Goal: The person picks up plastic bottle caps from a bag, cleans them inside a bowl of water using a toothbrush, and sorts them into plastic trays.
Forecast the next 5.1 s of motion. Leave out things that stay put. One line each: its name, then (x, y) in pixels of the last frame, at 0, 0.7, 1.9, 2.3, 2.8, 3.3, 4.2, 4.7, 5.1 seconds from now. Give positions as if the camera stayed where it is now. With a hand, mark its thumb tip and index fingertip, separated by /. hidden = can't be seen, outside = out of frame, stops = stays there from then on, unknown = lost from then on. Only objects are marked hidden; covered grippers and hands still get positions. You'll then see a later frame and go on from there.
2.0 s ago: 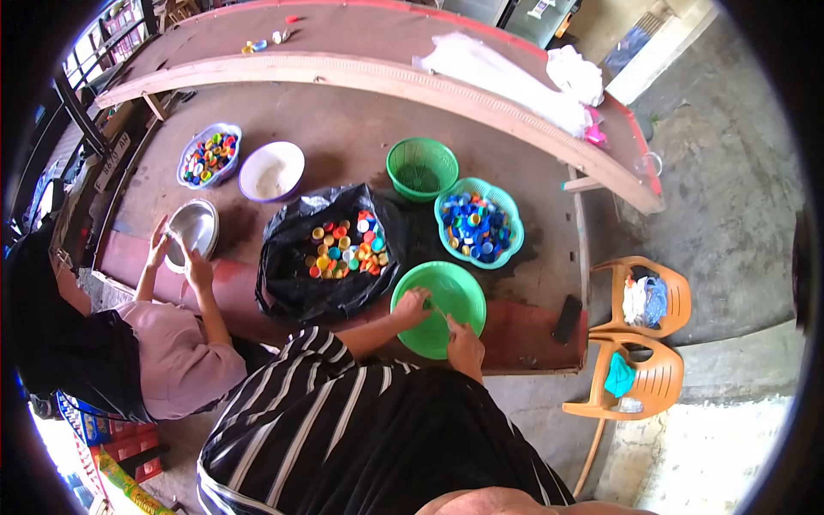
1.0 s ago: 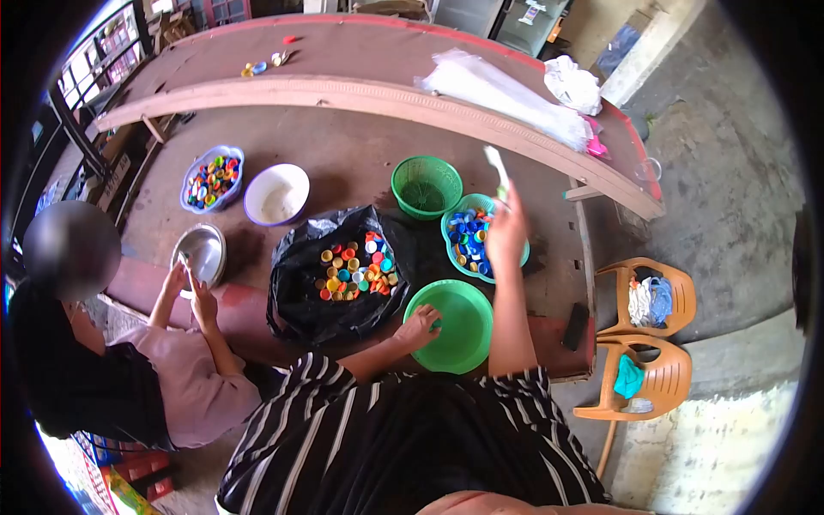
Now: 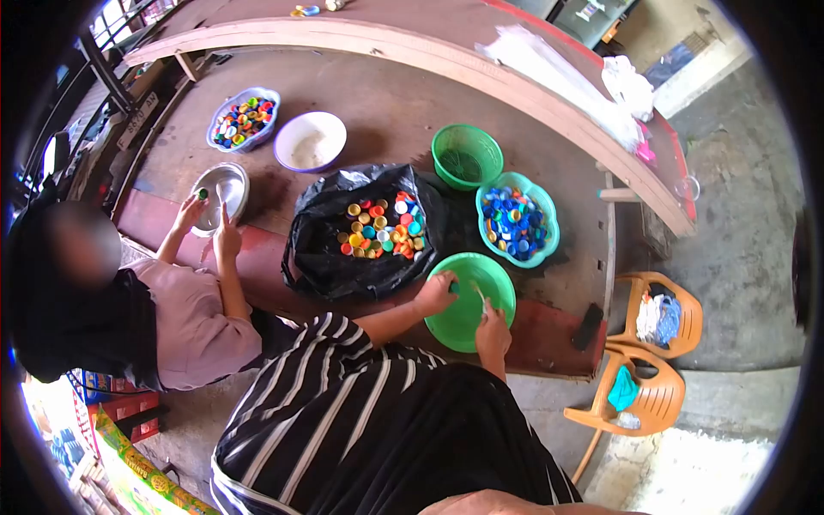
green and white toothbrush: (483, 299) (476, 297) (473, 303) (479, 307) (476, 308) (470, 309) (480, 307) (473, 308) (483, 308)
left hand: (456, 297)/(456, 282) (462, 291)/(458, 280) (460, 278)/(458, 286) (461, 296)/(461, 281) stops

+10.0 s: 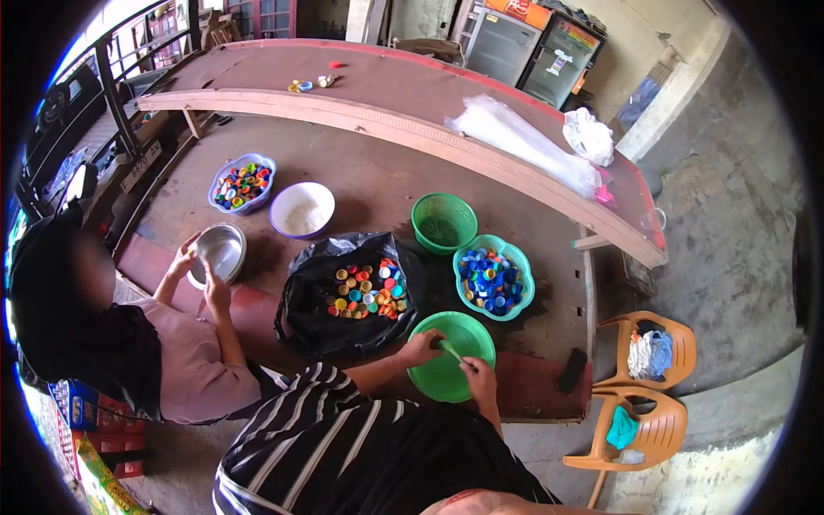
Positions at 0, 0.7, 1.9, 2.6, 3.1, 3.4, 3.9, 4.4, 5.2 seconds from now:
green and white toothbrush: (457, 357) (459, 352) (461, 354) (461, 359) (470, 362) (472, 371) (466, 369) (447, 345) (447, 361)
teal bottle cap: (436, 344) (440, 344) (440, 341) (433, 348) (448, 343) (467, 319) (464, 292) hidden hidden
left hand: (442, 355)/(443, 338) (441, 354)/(443, 338) (443, 350)/(440, 336) (436, 334)/(439, 338) (451, 351)/(447, 338) (472, 326)/(471, 317) (467, 299)/(468, 289) (364, 300)/(365, 297) (373, 317)/(372, 304)
right hand: (462, 364)/(465, 360) (463, 363)/(465, 357) (465, 359)/(468, 358) (462, 368)/(464, 356) (473, 378)/(478, 364) (477, 387)/(479, 374) (472, 387)/(474, 373) (456, 359)/(455, 345) (453, 372)/(453, 360)

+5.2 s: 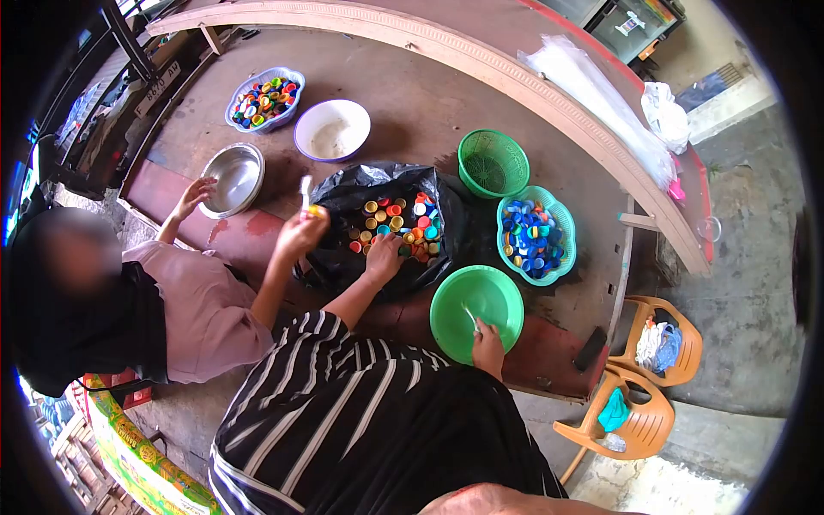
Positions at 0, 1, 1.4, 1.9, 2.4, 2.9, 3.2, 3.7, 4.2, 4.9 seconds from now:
green and white toothbrush: (474, 321) (466, 327) (466, 330) (473, 329) (485, 320) (488, 316) (481, 312) (486, 308) (488, 311) (496, 307)
dark green bottle cap: hidden hidden hidden (425, 249) (466, 301) (464, 299) (462, 295) (462, 293) (464, 294) (464, 301)
left hand: (401, 259)/(402, 245) (398, 245)/(393, 240) (399, 250)/(397, 243) (430, 260)/(426, 244) (470, 298)/(470, 294) (467, 301)/(469, 293) (466, 300)/(466, 293) (468, 300)/(465, 291) (469, 304)/(467, 292) (465, 311)/(465, 297)
right hand: (478, 334)/(480, 320) (471, 341)/(473, 329) (471, 342)/(472, 329) (475, 339)/(476, 326) (486, 339)/(493, 324) (491, 335)/(495, 318) (484, 335)/(487, 317) (491, 326)/(489, 309) (497, 327)/(494, 313) (505, 321)/(503, 309)

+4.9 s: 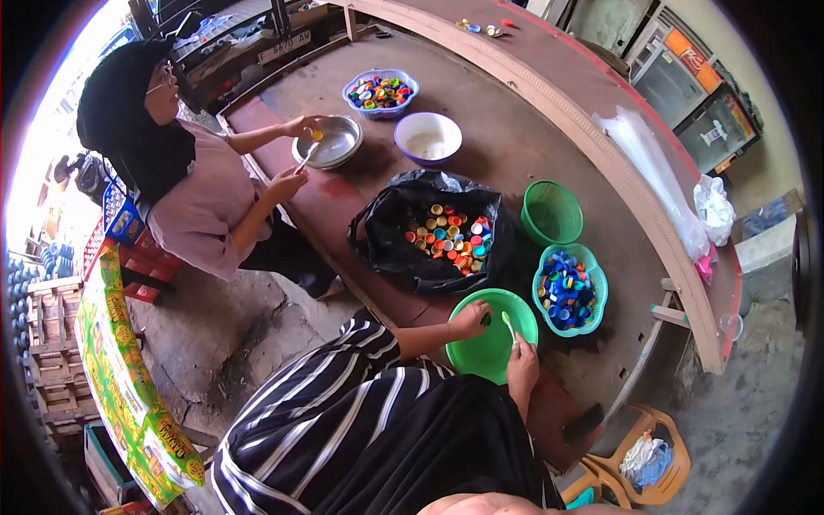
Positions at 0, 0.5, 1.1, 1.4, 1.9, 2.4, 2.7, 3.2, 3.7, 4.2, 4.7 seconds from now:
green and white toothbrush: (512, 331) (500, 336) (501, 339) (499, 340) (506, 339) (509, 337) (505, 343) (500, 336) (496, 337) (496, 343) (506, 341)
right hand: (516, 347)/(518, 336) (499, 352)/(503, 336) (500, 354)/(505, 338) (499, 355)/(502, 340) (504, 351)/(510, 335) (504, 363)/(513, 342) (504, 360)/(509, 341) (501, 359)/(507, 341) (497, 358)/(503, 340) (497, 362)/(504, 346) (504, 357)/(512, 343)

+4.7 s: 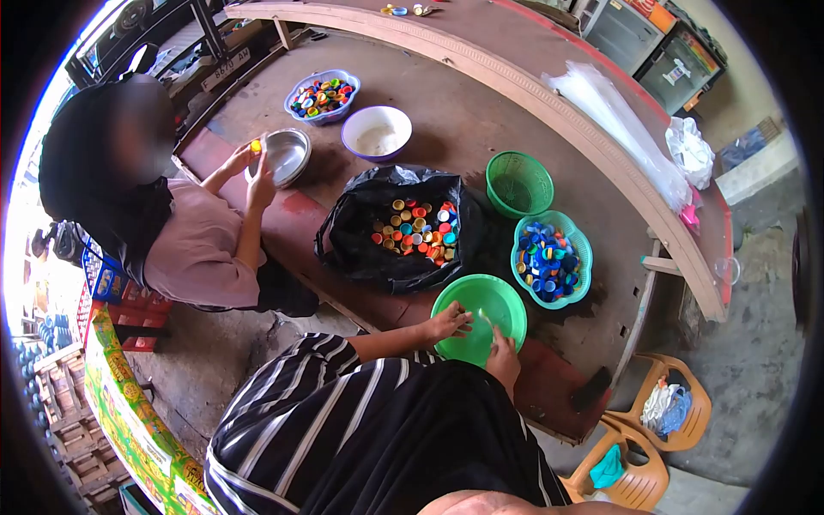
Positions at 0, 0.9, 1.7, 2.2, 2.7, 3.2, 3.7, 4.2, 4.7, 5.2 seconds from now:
green and white toothbrush: (492, 327) (520, 212) (490, 327) (489, 329) (486, 330) (482, 325) (485, 324) (486, 323) (489, 320) (497, 323)
dark green bottle cap: (466, 318) (463, 204) (471, 314) (466, 312) (465, 313) (460, 308) (459, 305) (462, 303) (466, 303) (468, 305)
left hand: (468, 313)/(467, 313) (467, 212)/(466, 188) (468, 304)/(475, 310) (468, 324)/(465, 308) (468, 322)/(467, 307) (467, 319)/(463, 305) (463, 315)/(461, 302) (468, 313)/(466, 301) (472, 309)/(471, 299) (470, 311)/(472, 303)
right hand: (493, 343)/(499, 327) (500, 229)/(512, 206) (486, 352)/(493, 332) (494, 342)/(495, 326) (490, 352)/(492, 333) (488, 350)/(490, 327) (490, 346)/(491, 324) (492, 349)/(497, 324) stops

